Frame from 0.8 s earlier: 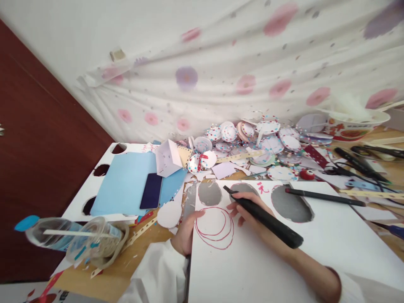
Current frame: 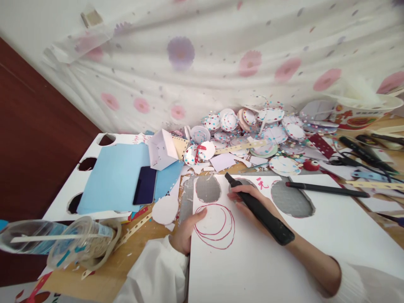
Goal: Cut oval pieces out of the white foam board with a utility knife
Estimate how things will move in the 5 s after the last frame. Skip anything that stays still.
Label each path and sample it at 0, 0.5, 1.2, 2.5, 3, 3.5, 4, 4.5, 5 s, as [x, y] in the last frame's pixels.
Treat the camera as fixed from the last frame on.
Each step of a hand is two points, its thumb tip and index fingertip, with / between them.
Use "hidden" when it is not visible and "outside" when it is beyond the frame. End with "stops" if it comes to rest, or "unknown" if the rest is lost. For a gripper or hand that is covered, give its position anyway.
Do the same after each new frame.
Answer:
black utility knife: [260, 210] [261, 213] [255, 213] [257, 214] [255, 215] [256, 215] [258, 214] [257, 213] [273, 207]
right hand: [237, 203]/[233, 191] [241, 203]/[237, 193] [240, 206]/[235, 196] [241, 207]/[236, 201] [242, 207]/[236, 202] [242, 207]/[235, 202] [242, 207]/[237, 200] [241, 207]/[236, 200] [248, 194]/[242, 183]

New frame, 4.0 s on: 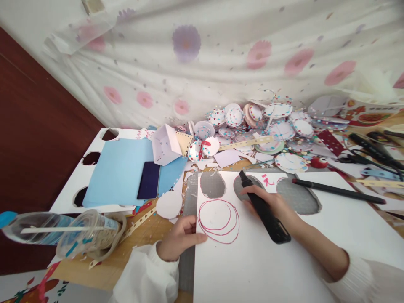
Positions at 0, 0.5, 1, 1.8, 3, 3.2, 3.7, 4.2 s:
black utility knife: [263, 210] [262, 209] [280, 203] [268, 219] [269, 227] [274, 223] [271, 222] [288, 209]
oval foam piece with red outlines: [219, 221] [219, 221] [218, 218] [218, 215] stops
left hand: [210, 239]/[210, 228] [211, 237]/[211, 226] [209, 232]/[208, 224] [207, 225]/[209, 216] [211, 228]/[207, 217] [210, 226]/[211, 215] [211, 225]/[213, 218] [205, 220]/[203, 211]
right hand: [247, 202]/[241, 196] [246, 203]/[241, 196] [254, 190]/[248, 179] [237, 203]/[235, 210] [238, 209]/[227, 206] [243, 207]/[231, 204] [239, 206]/[229, 203] [255, 190]/[244, 190]

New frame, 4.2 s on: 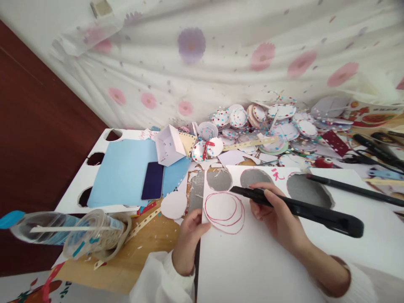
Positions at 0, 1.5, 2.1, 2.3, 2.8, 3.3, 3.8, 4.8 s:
black utility knife: [297, 208] [291, 203] [290, 203] [289, 203] [289, 203] [283, 200] stops
large white foam board with oval holes: [292, 234] [297, 240] [295, 242] [293, 242] [292, 240] [290, 241] [291, 242] [295, 242]
oval foam piece with red outlines: [225, 213] [226, 220] [225, 223] [224, 225] [223, 224] [223, 223] [222, 224] [226, 223]
left hand: [212, 220]/[209, 211] [214, 205]/[214, 209] [210, 219]/[210, 214] [208, 225]/[208, 216] [211, 221]/[209, 217] [202, 221]/[203, 207] [209, 219]/[208, 212] [212, 214]/[209, 208]

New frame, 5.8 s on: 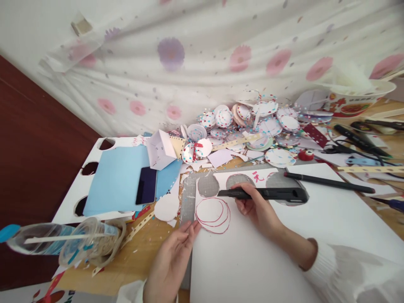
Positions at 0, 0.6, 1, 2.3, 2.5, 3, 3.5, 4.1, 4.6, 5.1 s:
black utility knife: [263, 194] [263, 193] [264, 196] [232, 208] [232, 209] [230, 209] [218, 217] [218, 220] [221, 220] [222, 225]
large white foam board with oval holes: [275, 231] [280, 233] [280, 234] [258, 230] stops
oval foam piece with red outlines: [213, 215] [215, 216] [215, 216] [199, 208] stops
left hand: [188, 235]/[189, 221] [195, 232]/[196, 216] [202, 219]/[199, 214] [200, 217]/[183, 209] [199, 217]/[182, 209] [200, 218]/[183, 210] [201, 223]/[183, 212] [201, 224]/[184, 213] stops
right hand: [242, 183]/[234, 189] [242, 183]/[233, 190] [242, 184]/[233, 188] [207, 204]/[209, 197] [207, 209]/[207, 203] [202, 217]/[199, 210] [199, 225]/[193, 220] [199, 226]/[193, 222] [200, 226]/[196, 222] [202, 226]/[196, 221]

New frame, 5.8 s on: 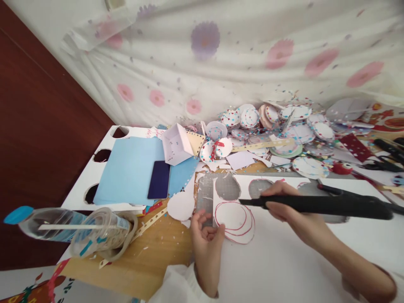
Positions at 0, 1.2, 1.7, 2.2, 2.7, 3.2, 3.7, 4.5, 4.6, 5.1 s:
black utility knife: [316, 205] [319, 194] [321, 195] [322, 195] [325, 194] [328, 194] [324, 195] [322, 194] [321, 194] [315, 195]
large white foam board with oval holes: [303, 245] [324, 256] [322, 255] [318, 253] [315, 251] [315, 251] [315, 252] [311, 251] stops
oval foam piece with red outlines: [235, 222] [242, 228] [241, 228] [240, 228] [240, 227] [242, 228] [242, 226] [242, 227] [244, 228] [239, 227]
left hand: [222, 222]/[204, 211] [232, 226]/[230, 217] [227, 221]/[227, 218] [226, 214]/[222, 217] [228, 220]/[234, 213] [230, 233]/[238, 208] [234, 228]/[234, 204] [226, 220]/[234, 200] [235, 227]/[258, 225] [245, 239]/[261, 234]
right hand: [263, 202]/[263, 199] [291, 190]/[288, 188] [292, 190]/[289, 188] [293, 189]/[289, 187] [296, 189]/[293, 186] [297, 188]/[293, 185] [294, 189]/[291, 186] [292, 188]/[289, 186] [290, 189]/[287, 186] [286, 191]/[284, 189]

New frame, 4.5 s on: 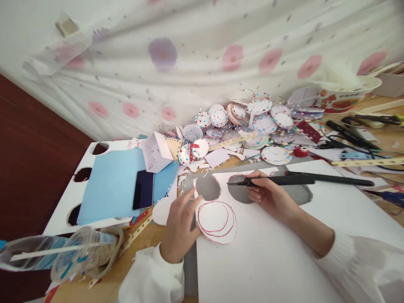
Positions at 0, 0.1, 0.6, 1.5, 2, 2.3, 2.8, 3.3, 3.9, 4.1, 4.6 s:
black utility knife: [275, 181] [275, 181] [271, 183] [272, 182] [273, 181] [272, 181] [271, 183] [263, 181] [254, 182] [252, 182] [249, 185]
oval foam piece with red outlines: [217, 222] [218, 223] [218, 223] [218, 222] [216, 217] [213, 214] [218, 220] [214, 220] stops
left hand: [201, 218]/[203, 199] [208, 223]/[224, 218] [221, 233]/[235, 225] [222, 223]/[229, 208] [212, 221]/[223, 203] [206, 225]/[222, 200] [218, 236]/[221, 209] [220, 222]/[234, 209] [232, 229]/[237, 226] [233, 231]/[237, 229] [232, 235]/[235, 236]
right hand: [252, 180]/[251, 178] [252, 180]/[250, 178] [248, 183]/[248, 181] [249, 183]/[249, 181] [249, 182]/[249, 181] [249, 182]/[249, 181] [246, 184]/[245, 183] [240, 178]/[242, 185] [228, 183]/[236, 195] [227, 184]/[234, 194] [223, 190]/[225, 195]

